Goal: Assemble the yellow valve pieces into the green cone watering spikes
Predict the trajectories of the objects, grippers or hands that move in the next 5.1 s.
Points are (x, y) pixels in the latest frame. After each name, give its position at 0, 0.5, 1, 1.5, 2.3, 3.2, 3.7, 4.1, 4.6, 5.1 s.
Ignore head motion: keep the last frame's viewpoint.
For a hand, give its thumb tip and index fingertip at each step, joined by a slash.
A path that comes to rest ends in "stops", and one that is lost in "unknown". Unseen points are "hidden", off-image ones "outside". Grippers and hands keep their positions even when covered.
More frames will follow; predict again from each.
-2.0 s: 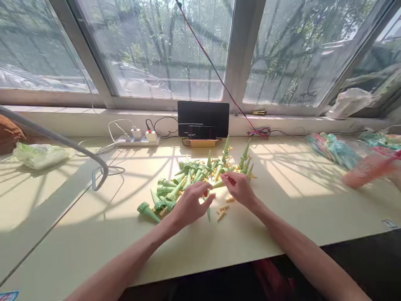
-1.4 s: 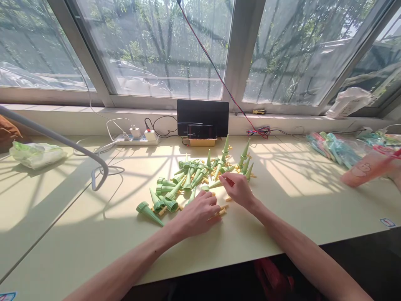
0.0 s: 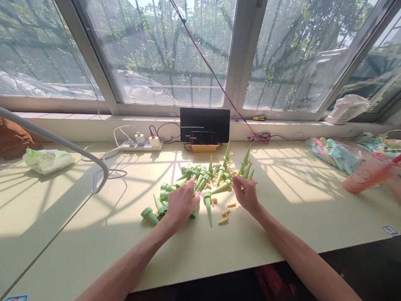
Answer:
green cone watering spike: (195, 208) (215, 189) (214, 187) (212, 185) (210, 179) (209, 181) (206, 185) (195, 185) (216, 171) (215, 182)
yellow valve piece: (232, 206) (232, 206) (230, 205) (228, 201) (218, 191) (215, 188) (215, 192) (206, 188) (219, 178) (218, 189)
left hand: (196, 192)/(193, 188) (216, 198)/(214, 189) (214, 188)/(214, 185) (211, 187)/(214, 183) (211, 189)/(210, 181) (209, 191)/(209, 183) (211, 195)/(211, 187) (204, 191)/(201, 184) (214, 179)/(215, 172) (212, 192)/(213, 186)
right hand: (234, 178)/(239, 192) (235, 176)/(238, 187) (231, 205)/(234, 203) (230, 200)/(236, 203) (220, 193)/(219, 192) (219, 192)/(217, 186) (219, 195)/(217, 189) (209, 190)/(206, 186) (220, 180)/(218, 174) (219, 195)/(218, 186)

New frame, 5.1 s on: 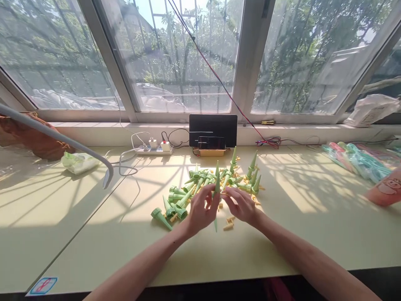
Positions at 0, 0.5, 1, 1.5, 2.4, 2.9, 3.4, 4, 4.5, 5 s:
left hand: (218, 195)/(219, 190) (217, 198)/(220, 186) (216, 198)/(222, 186) (220, 198)/(224, 182) (223, 198)/(222, 181) (222, 198)/(221, 186) (222, 198)/(219, 187) (221, 197)/(222, 184) stops
right hand: (225, 199)/(223, 190) (226, 196)/(221, 189) (225, 196)/(221, 197) (226, 195)/(224, 200) (223, 199)/(222, 199) (225, 198)/(223, 199) (226, 195)/(224, 199) (228, 191)/(224, 194) (229, 191)/(225, 192) (228, 192)/(225, 191)

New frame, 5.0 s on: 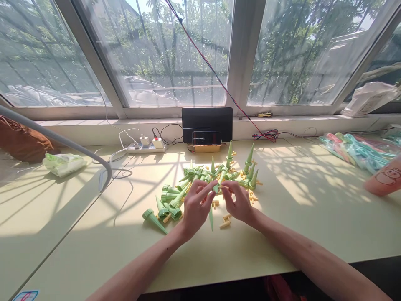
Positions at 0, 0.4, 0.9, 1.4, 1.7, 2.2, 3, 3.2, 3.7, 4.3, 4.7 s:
green cone watering spike: (216, 189) (218, 181) (215, 193) (218, 194) (219, 195) (219, 192) (218, 185) (216, 189) (211, 193) (215, 195) (217, 191)
left hand: (213, 191)/(218, 182) (213, 189)/(213, 183) (210, 191)/(211, 206) (215, 193)/(208, 207) (218, 196)/(219, 202) (219, 197)/(218, 201) (213, 190)/(215, 190) (203, 188)/(209, 205) (203, 184)/(215, 204) (210, 187)/(214, 206) (212, 190)/(214, 203)

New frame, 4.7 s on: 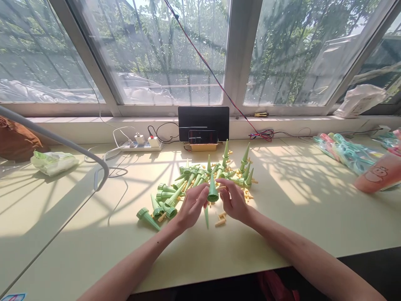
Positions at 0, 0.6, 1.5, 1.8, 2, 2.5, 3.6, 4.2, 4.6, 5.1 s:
green cone watering spike: (212, 190) (214, 185) (214, 183) (214, 180) (209, 188) (211, 190) (213, 183) (215, 179) (207, 192) (209, 195)
left hand: (208, 188)/(210, 202) (214, 194)/(220, 183) (213, 190)/(216, 179) (203, 181)/(207, 194) (205, 181)/(208, 202) (209, 185)/(209, 201) (215, 192)/(215, 191) (212, 188)/(213, 180) (199, 181)/(208, 204) (204, 184)/(206, 208)

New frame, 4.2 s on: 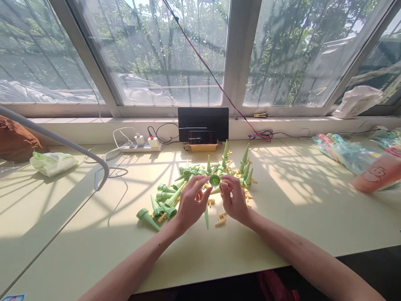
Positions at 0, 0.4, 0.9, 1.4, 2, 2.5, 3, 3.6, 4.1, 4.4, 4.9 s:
green cone watering spike: (214, 180) (206, 192) (209, 196) (211, 193) (211, 188) (212, 187) (212, 187) (212, 191) (210, 192) (213, 194) (215, 192)
yellow valve piece: (222, 181) (215, 190) (216, 190) (218, 187) (218, 183) (218, 181) (218, 180) (218, 184) (217, 188) (218, 185) (220, 182)
left hand: (211, 189)/(213, 180) (199, 181)/(207, 205) (204, 184)/(206, 208) (206, 188)/(210, 206) (211, 193)/(217, 181) (212, 192)/(218, 183) (209, 191)/(216, 181) (209, 193)/(201, 206) (207, 187)/(207, 205) (213, 191)/(206, 206) (217, 196)/(211, 196)
right hand: (224, 186)/(221, 180) (219, 194)/(215, 187) (220, 194)/(214, 186) (221, 192)/(216, 184) (222, 189)/(216, 183) (220, 188)/(216, 182) (220, 184)/(218, 180) (221, 189)/(217, 184) (220, 191)/(215, 185) (222, 188)/(217, 183) (222, 186)/(218, 180)

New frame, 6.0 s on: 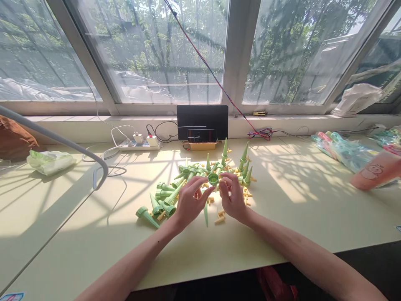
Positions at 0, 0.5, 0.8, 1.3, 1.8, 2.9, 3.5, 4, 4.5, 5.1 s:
green cone watering spike: (213, 179) (205, 191) (209, 192) (212, 189) (210, 182) (209, 184) (212, 187) (214, 189) (211, 183) (214, 177)
yellow valve piece: (221, 180) (213, 189) (215, 187) (217, 184) (217, 181) (217, 184) (217, 179) (218, 179) stops
left hand: (213, 189)/(211, 183) (202, 177)/(208, 203) (206, 181)/(211, 203) (208, 185)/(207, 201) (215, 193)/(212, 191) (207, 178)/(212, 198) (211, 183)/(212, 202) (215, 190)/(209, 198) (213, 191)/(214, 186) (205, 180)/(207, 189)
right hand: (222, 183)/(220, 178) (216, 193)/(212, 186) (218, 190)/(214, 183) (219, 188)/(215, 182) (219, 185)/(215, 179) (217, 186)/(214, 180) (219, 184)/(215, 178) (220, 183)/(216, 178) (218, 183)/(216, 179) (223, 181)/(220, 177)

